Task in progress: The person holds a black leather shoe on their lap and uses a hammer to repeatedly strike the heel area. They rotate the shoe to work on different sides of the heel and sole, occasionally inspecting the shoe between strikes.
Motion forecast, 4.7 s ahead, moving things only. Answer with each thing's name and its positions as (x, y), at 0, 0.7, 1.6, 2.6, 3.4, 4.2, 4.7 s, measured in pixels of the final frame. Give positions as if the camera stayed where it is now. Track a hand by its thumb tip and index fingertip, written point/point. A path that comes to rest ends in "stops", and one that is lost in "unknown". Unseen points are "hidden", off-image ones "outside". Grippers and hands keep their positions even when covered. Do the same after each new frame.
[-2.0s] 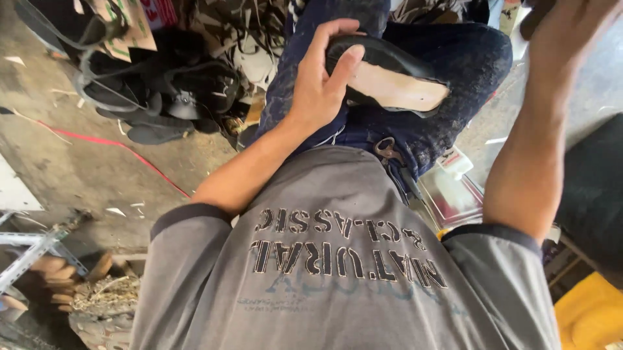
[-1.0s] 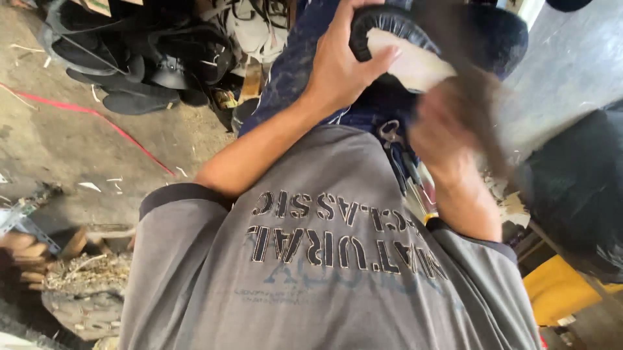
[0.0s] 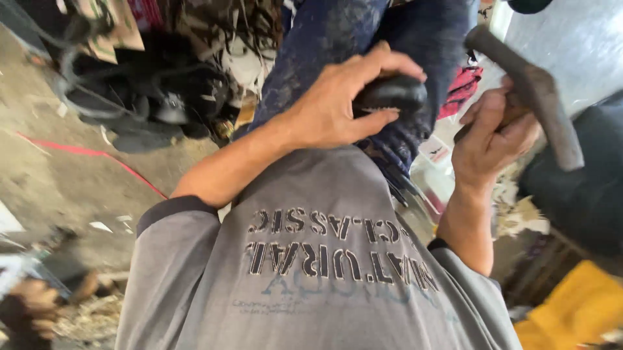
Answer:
black leather shoe on wooden last: (389, 94) (420, 125) (392, 63) (396, 44) (411, 89) (400, 85) (385, 84)
cobbler's hammer with wooden handle: (533, 89) (526, 204) (495, 84) (464, 68) (507, 129) (476, 119) (453, 123)
left hand: (390, 112)/(415, 71) (424, 143)/(436, 79) (416, 49)/(413, 29) (414, 31)/(418, 7) (439, 107)/(444, 83) (438, 109)/(445, 84) (425, 112)/(441, 81)
right hand: (497, 93)/(498, 83) (498, 189)/(493, 192) (459, 96)/(455, 93) (431, 76)/(437, 69) (490, 136)/(482, 131) (466, 123)/(482, 122) (464, 131)/(472, 126)

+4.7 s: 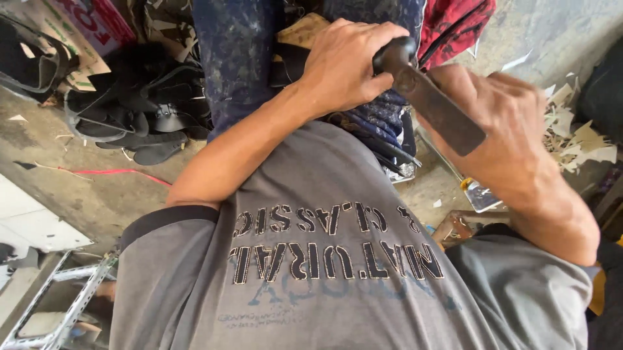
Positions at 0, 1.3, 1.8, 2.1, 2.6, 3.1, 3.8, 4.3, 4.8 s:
black leather shoe on wooden last: (341, 56) (349, 53) (356, 51) (358, 56) (329, 122) (324, 120) (309, 118) (321, 106) (324, 103)
cobbler's hammer with wooden handle: (419, 89) (484, 50) (481, 52) (492, 29) (457, 110) (446, 160) (416, 125) (396, 149) (397, 143)
left hand: (395, 77)/(405, 35) (401, 65)/(403, 42) (399, 65)/(400, 42) (394, 80)/(397, 56) (352, 149)/(360, 117) (342, 138)/(349, 108) (333, 134)/(342, 107) (346, 123)/(353, 98) (352, 121)/(362, 93)
right hand: (432, 96)/(443, 88) (465, 63)/(470, 89) (467, 62)/(462, 78) (465, 53)/(459, 75) (430, 121)/(440, 104) (415, 164)/(424, 147) (396, 143)/(406, 125) (371, 127)/(422, 146) (421, 142)/(432, 157)

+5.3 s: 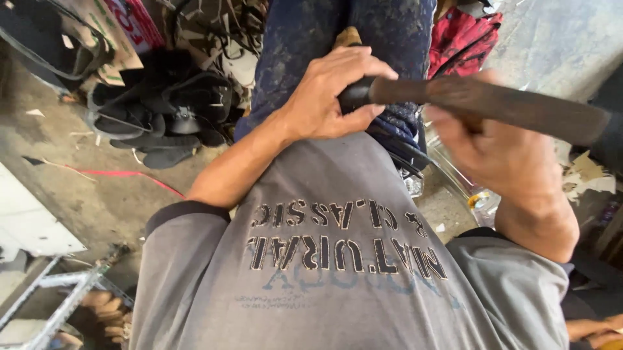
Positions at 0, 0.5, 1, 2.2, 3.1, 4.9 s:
black leather shoe on wooden last: (354, 84) (341, 84) (333, 80) (343, 56) (372, 22) (316, 14)
cobbler's hammer with wooden handle: (462, 97) (456, 112) (458, 109) (529, 35) (505, 44) hidden
left hand: (381, 102)/(386, 73) (361, 106)/(370, 79) (342, 104)/(352, 76) (419, 128)/(421, 38) (343, 59)/(322, 10) outside
right hand: (444, 107)/(454, 86) (433, 120)/(447, 113) (421, 114)/(418, 125) (507, 45)/(498, 52) (486, 49)/(476, 62) unknown

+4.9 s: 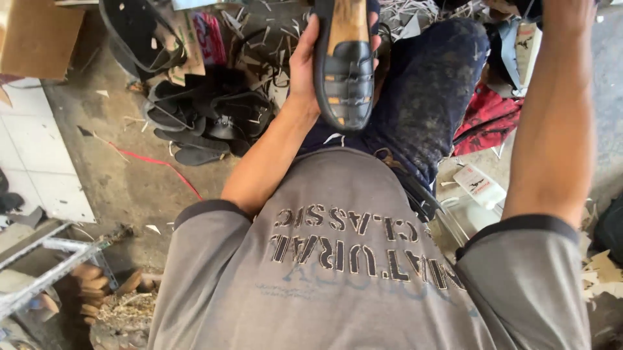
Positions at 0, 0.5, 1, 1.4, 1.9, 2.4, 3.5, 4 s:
black leather shoe on wooden last: (346, 56) (336, 73) (328, 68) (372, 105) (382, 101) (383, 89) stops
cobbler's hammer with wooden handle: hidden hidden hidden (536, 124) (426, 88) (417, 76) (414, 70) (411, 71)
left hand: (316, 20)/(366, 12) (305, 31)/(358, 25) (275, 80)/(278, 69) (368, 105)/(374, 79) (380, 107)/(387, 82) (381, 98)/(389, 78) (379, 97)/(387, 74) (376, 95)/(386, 74)

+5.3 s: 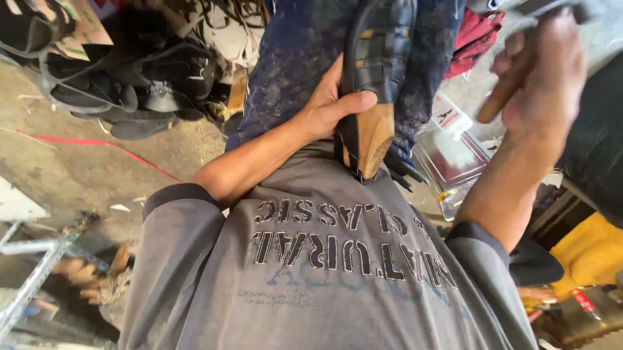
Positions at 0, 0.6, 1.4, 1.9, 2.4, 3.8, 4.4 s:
black leather shoe on wooden last: (375, 86) (270, 61) (286, 83) (298, 94) (391, 87) (400, 82) (405, 93)
metal lasting pincers with dark handles: (401, 169) (401, 169) (401, 169) (394, 154) (477, 118) (477, 58) (415, 162)
left hand: (371, 103)/(376, 57) (196, 34)/outside (218, 50)/(280, 29) (237, 56)/(303, 36) (393, 95)/(376, 33) (411, 45)/(409, 4) (406, 115)/(418, 56)
right hand: (546, 33)/(525, 18) outside (483, 27)/outside (400, 151)/(414, 144) (448, 126)/(449, 94) (430, 63)/(443, 51) (400, 173)/(394, 147)

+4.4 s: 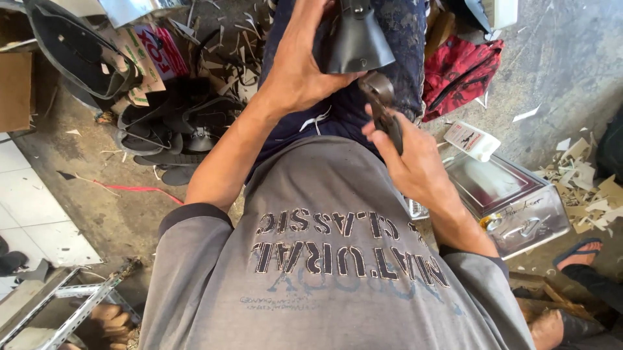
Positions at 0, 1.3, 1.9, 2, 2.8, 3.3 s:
black leather shoe on wooden last: (352, 37) hidden (349, 44) (356, 22) (356, 31) (355, 36)
metal lasting pincers with dark handles: (384, 109) (376, 77) (384, 110) (383, 83) (367, 36) (376, 71)
right hand: (377, 130)/(371, 111) (371, 90)/(370, 83) (376, 118)/(381, 116) (376, 104)/(375, 102) (368, 57)/(366, 51) (375, 87)/(368, 91)

